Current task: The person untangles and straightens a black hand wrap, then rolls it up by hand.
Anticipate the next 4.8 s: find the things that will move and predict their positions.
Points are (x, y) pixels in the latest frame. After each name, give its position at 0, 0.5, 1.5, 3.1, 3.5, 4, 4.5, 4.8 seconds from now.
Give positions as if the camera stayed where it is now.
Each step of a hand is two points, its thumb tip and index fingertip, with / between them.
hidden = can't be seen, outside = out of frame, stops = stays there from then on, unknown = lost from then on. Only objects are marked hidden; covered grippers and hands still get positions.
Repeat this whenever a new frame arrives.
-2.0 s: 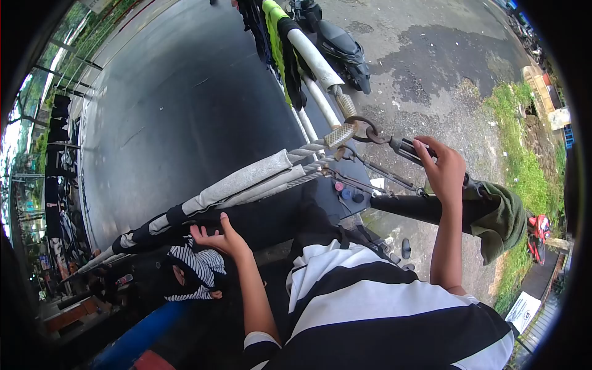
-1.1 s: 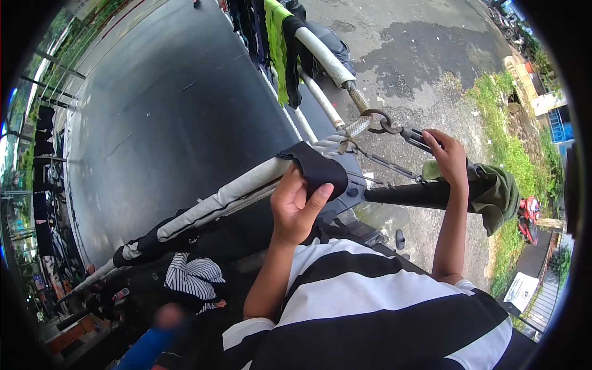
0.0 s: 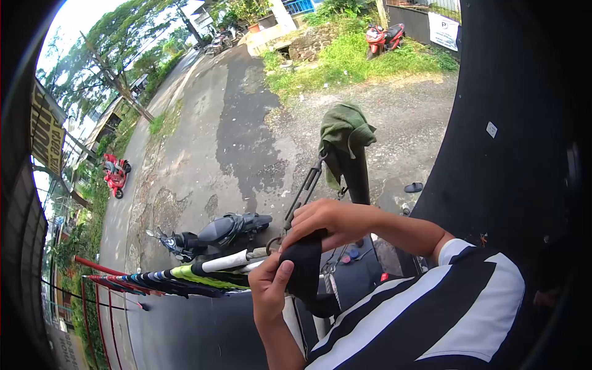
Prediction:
black hand wrap: (303, 266) (300, 174) (305, 192) hidden (267, 120) (271, 101) (259, 167) (262, 144)
left hand: (290, 258)/(294, 259) (260, 174)/(269, 190) (143, 145)/(74, 90) unknown
right hand: (314, 254)/(288, 250) (310, 166)/(284, 150) (303, 183)/(290, 182) unknown

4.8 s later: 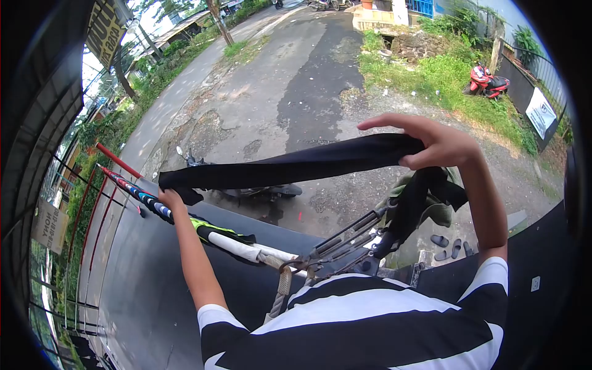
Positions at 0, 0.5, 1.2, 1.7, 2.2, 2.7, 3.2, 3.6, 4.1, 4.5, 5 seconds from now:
black hand wrap: (338, 157) (360, 68) (294, 145) (312, 179) (333, 198) (333, 202) (324, 197) (325, 199) (334, 182) (315, 169) (333, 122)
left hand: (165, 184)/(166, 178) (173, 185)/(175, 180) (170, 182)/(168, 173) (306, 175)/(312, 152) (325, 198)/(330, 176) (311, 195)/(316, 182) (313, 195)/(315, 176) (318, 195)/(320, 180) (314, 204)/(324, 187) (313, 164)/(308, 140) (318, 196)/(320, 192)
right hand: (410, 167)/(366, 128) outside (347, 82)/(344, 86) (305, 183)/(309, 174) (335, 194)/(336, 192) (339, 189)/(330, 188) (331, 198)/(330, 205) (335, 190)/(333, 202) (340, 174)/(333, 182) (322, 178)/(322, 180) (347, 113)/(340, 123)

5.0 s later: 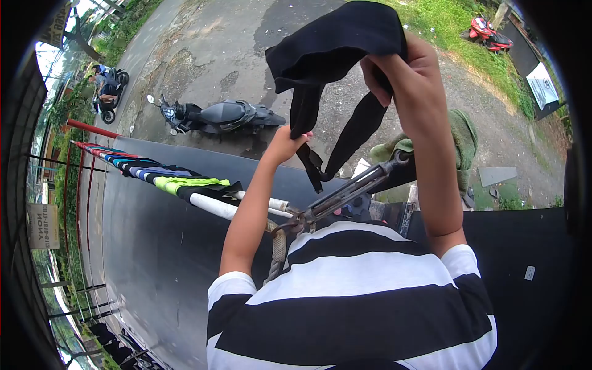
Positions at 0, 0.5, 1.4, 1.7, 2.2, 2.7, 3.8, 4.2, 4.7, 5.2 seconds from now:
black hand wrap: (328, 51) (330, 89) (325, 60) (317, 105) (304, 140) (311, 130) (319, 124) (323, 118) (321, 128) (313, 112)
left hand: (307, 137)/(309, 132) (273, 117)/(278, 109) (326, 151)/(325, 141) (299, 121)/(303, 114) (285, 108)/(288, 103) (285, 113)/(292, 114) (251, 104)/(247, 102) (249, 107)/(244, 108) (237, 109)/(238, 110) (236, 95)/(229, 89)
right hand: (366, 42)/(352, 55) (362, 57)/(357, 61) (343, 23)/(339, 40) (333, 69)/(327, 51) (301, 126)/(313, 121) (316, 106)/(310, 86) (312, 98)/(320, 96) (320, 89)/(324, 89) (315, 105)/(319, 103) (316, 88)/(319, 84)

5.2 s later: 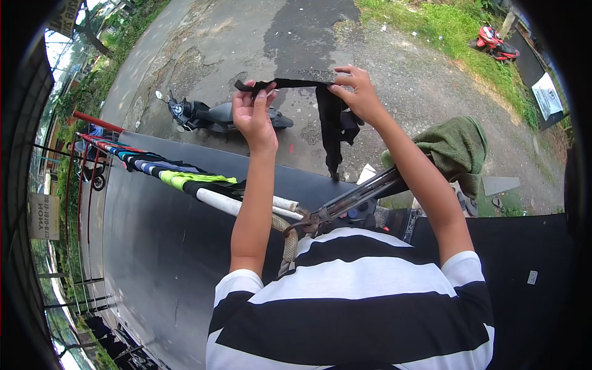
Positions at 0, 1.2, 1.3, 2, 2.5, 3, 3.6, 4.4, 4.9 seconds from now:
black hand wrap: (331, 113) (324, 126) (323, 128) (328, 129) (324, 136) stops
left hand: (257, 91)/(249, 84) (308, 100)/(309, 95) (309, 104)/(313, 101) (319, 113)/(316, 111) (315, 116)/(312, 109) (318, 117)/(316, 111) stops
right hand: (334, 89)/(337, 85) (328, 90)/(326, 99) (329, 94)/(322, 101) (330, 101)/(331, 108) (326, 112)/(325, 110) (326, 113)/(324, 109) (325, 117)/(324, 115) (326, 114)/(325, 111) (327, 113)/(326, 110)

